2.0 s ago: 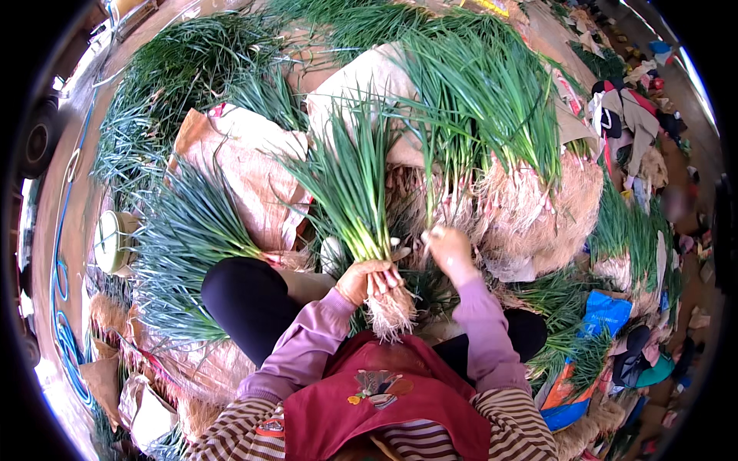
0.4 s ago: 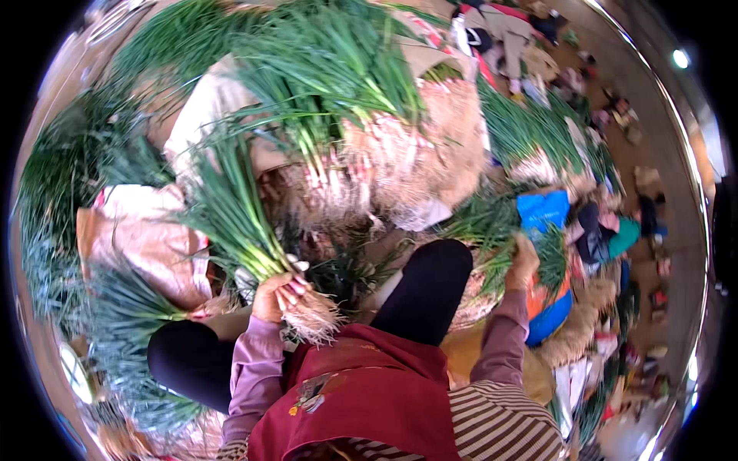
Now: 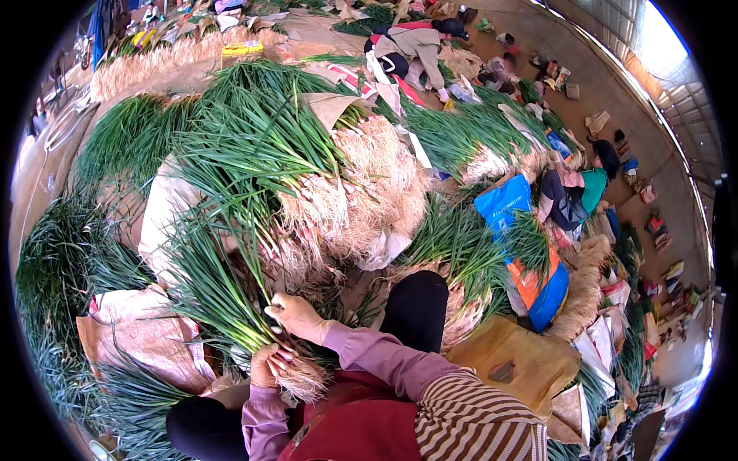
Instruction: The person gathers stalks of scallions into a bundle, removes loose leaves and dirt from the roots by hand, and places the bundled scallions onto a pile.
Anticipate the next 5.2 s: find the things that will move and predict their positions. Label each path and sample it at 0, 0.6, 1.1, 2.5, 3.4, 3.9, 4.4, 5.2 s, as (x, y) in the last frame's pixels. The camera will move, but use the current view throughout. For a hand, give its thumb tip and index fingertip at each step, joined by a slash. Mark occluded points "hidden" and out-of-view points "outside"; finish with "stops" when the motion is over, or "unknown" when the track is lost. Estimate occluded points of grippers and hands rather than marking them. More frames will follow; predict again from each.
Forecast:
bundle of scallions: (236, 313) (234, 312) (222, 320) stops
left hand: (272, 347)/(284, 349) (265, 344)/(273, 337) (266, 346)/(266, 333) (268, 333)/(275, 325) (273, 340)/(278, 338) (265, 338)/(261, 315) (259, 337)/(267, 330) (260, 338)/(272, 338)
right hand: (270, 310)/(280, 314) (304, 313)/(305, 302) (421, 223)/(415, 214) (260, 289)/(263, 289) (275, 297)/(277, 296) (268, 257)/(275, 255) (278, 235)/(278, 238) (256, 306)/(258, 314)

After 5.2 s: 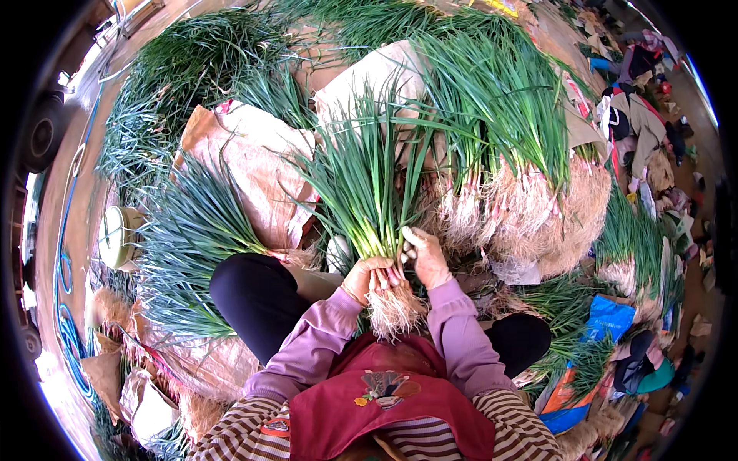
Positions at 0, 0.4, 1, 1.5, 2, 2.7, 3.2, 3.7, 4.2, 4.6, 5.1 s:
bundle of scallions: (371, 221) (375, 227) (381, 227) (376, 224) (378, 206) (403, 219) (398, 229) (389, 229) stops
single scallion stalk: hidden hidden hidden hidden hidden (565, 188) (441, 211) (434, 211) (438, 212) (444, 197) (438, 209)
left hand: (389, 260)/(398, 269) (389, 277)/(405, 261) (399, 268)/(411, 268) (383, 270)/(395, 271) (387, 273)/(408, 257) (403, 275)/(424, 267) (412, 273)/(430, 263) (396, 272)/(414, 265) (393, 274)/(412, 275) (396, 270)/(415, 268) (400, 274)/(416, 269)
right hand: (408, 231)/(403, 239) (435, 216)/(438, 217) (429, 254)/(427, 263) (421, 247)/(422, 254) (561, 194)/(565, 196) (560, 211)/(564, 209) (437, 251)/(437, 255) (432, 241)/(424, 250) (433, 239)/(421, 238) (435, 245)/(428, 244) (427, 274)/(431, 268)

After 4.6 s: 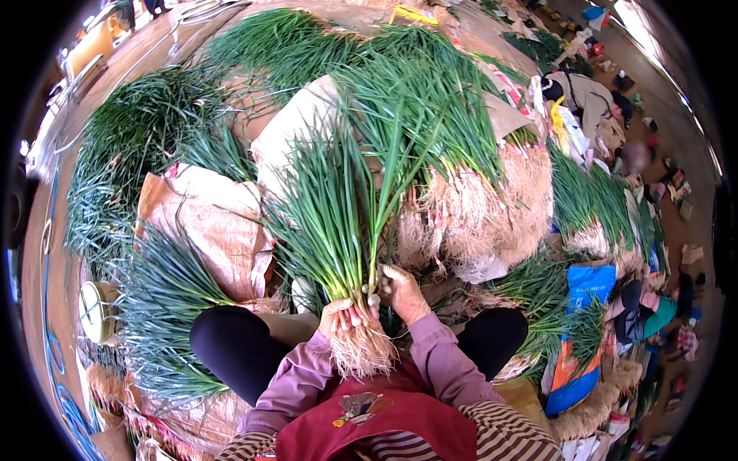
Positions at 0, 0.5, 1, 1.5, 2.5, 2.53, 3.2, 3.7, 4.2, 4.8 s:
single scallion stalk: (381, 219) (377, 232) (377, 210) (363, 196) hidden hidden hidden hidden hidden hidden
left hand: (351, 298)/(370, 292) (356, 301)/(371, 292) (364, 299)/(373, 310) (354, 308)/(369, 295) (364, 291)/(378, 292) (365, 290)/(380, 288) (361, 305)/(375, 294) (351, 301)/(365, 287) stops
right hand: (384, 265)/(378, 267) (387, 294)/(390, 288) (380, 247)/(379, 254) (479, 211)/(477, 210) (395, 279)/(390, 290) (395, 269)/(390, 281) (418, 284)/(421, 283) (462, 172)/(469, 168) (498, 187)/(494, 186) (462, 173)/(463, 177)

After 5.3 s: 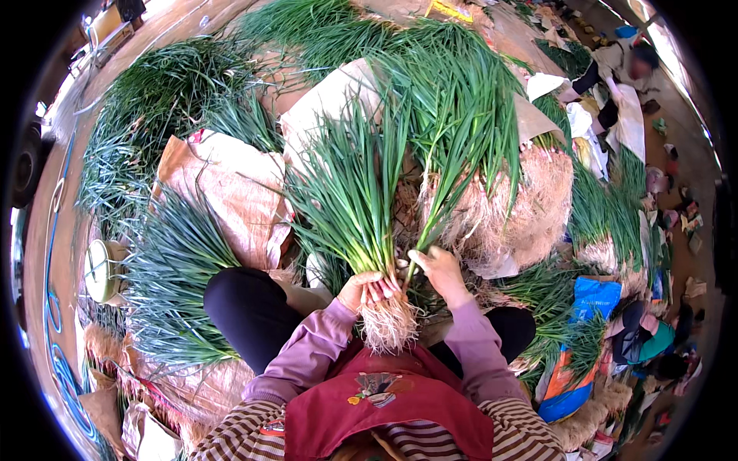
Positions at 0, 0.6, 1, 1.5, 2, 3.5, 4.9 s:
bundle of scallions: (363, 230) (353, 229) (352, 227) (344, 219) (353, 220) (350, 217) (346, 226)
left hand: (374, 276)/(391, 270) (376, 277)/(391, 277) (370, 277)/(386, 264) (361, 276)/(380, 254) (364, 270)/(385, 259) (359, 274)/(381, 257) (357, 274)/(383, 249)
right hand: (412, 256)/(419, 266) (413, 271)/(422, 270) (432, 153)/(460, 151) (409, 257)/(405, 243) (469, 179)/(469, 184) (415, 258)/(419, 260) (408, 259)/(418, 255)

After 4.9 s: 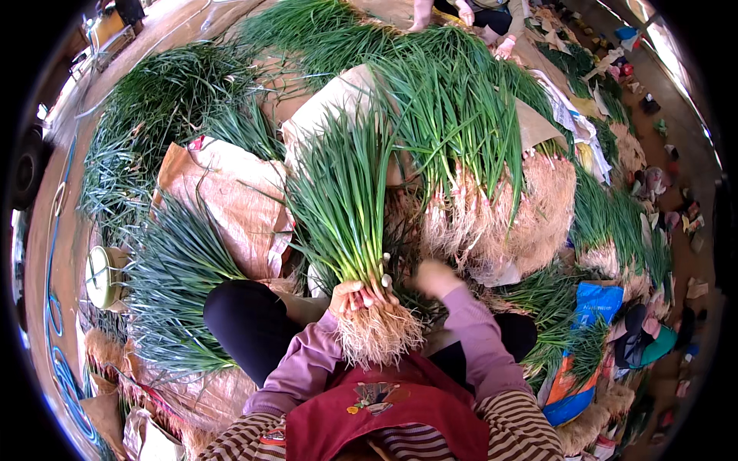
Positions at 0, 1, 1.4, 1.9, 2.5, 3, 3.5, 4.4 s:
left hand: (363, 285)/(389, 260) (364, 280)/(389, 262) (367, 281)/(389, 262) (378, 281)/(397, 260) (371, 282)/(398, 269) (368, 282)/(394, 281) (363, 285)/(392, 274) (360, 289)/(393, 274)
right hand: (414, 269)/(425, 265) (408, 277)/(415, 274) (422, 192)/(425, 198) (412, 284)/(421, 283) (444, 252)/(446, 252) (413, 264)/(421, 269) (447, 235)/(445, 239) (433, 278)/(439, 279)

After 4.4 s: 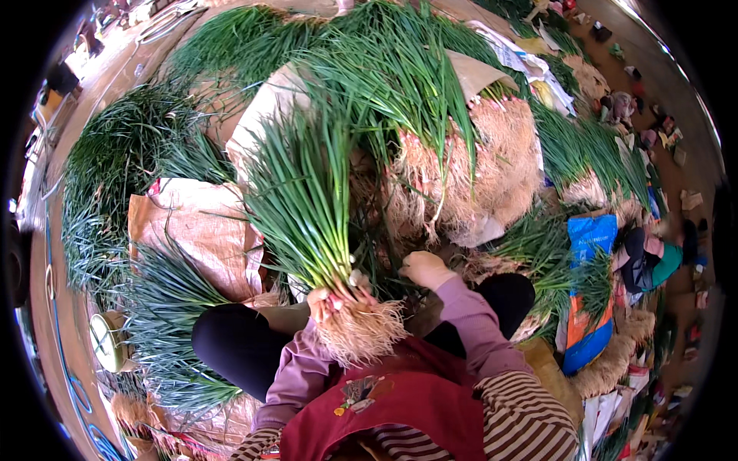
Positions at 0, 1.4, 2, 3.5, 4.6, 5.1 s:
left hand: (324, 288)/(353, 264) (327, 290)/(355, 262) (337, 282)/(361, 257) (349, 280)/(375, 261) (320, 283)/(350, 259) (328, 281)/(354, 251)
right hand: (402, 254)/(409, 254) (551, 276)/(558, 280) (422, 194)/(426, 199) (446, 133)/(450, 129) (423, 148)/(419, 148) (429, 204)/(423, 201)

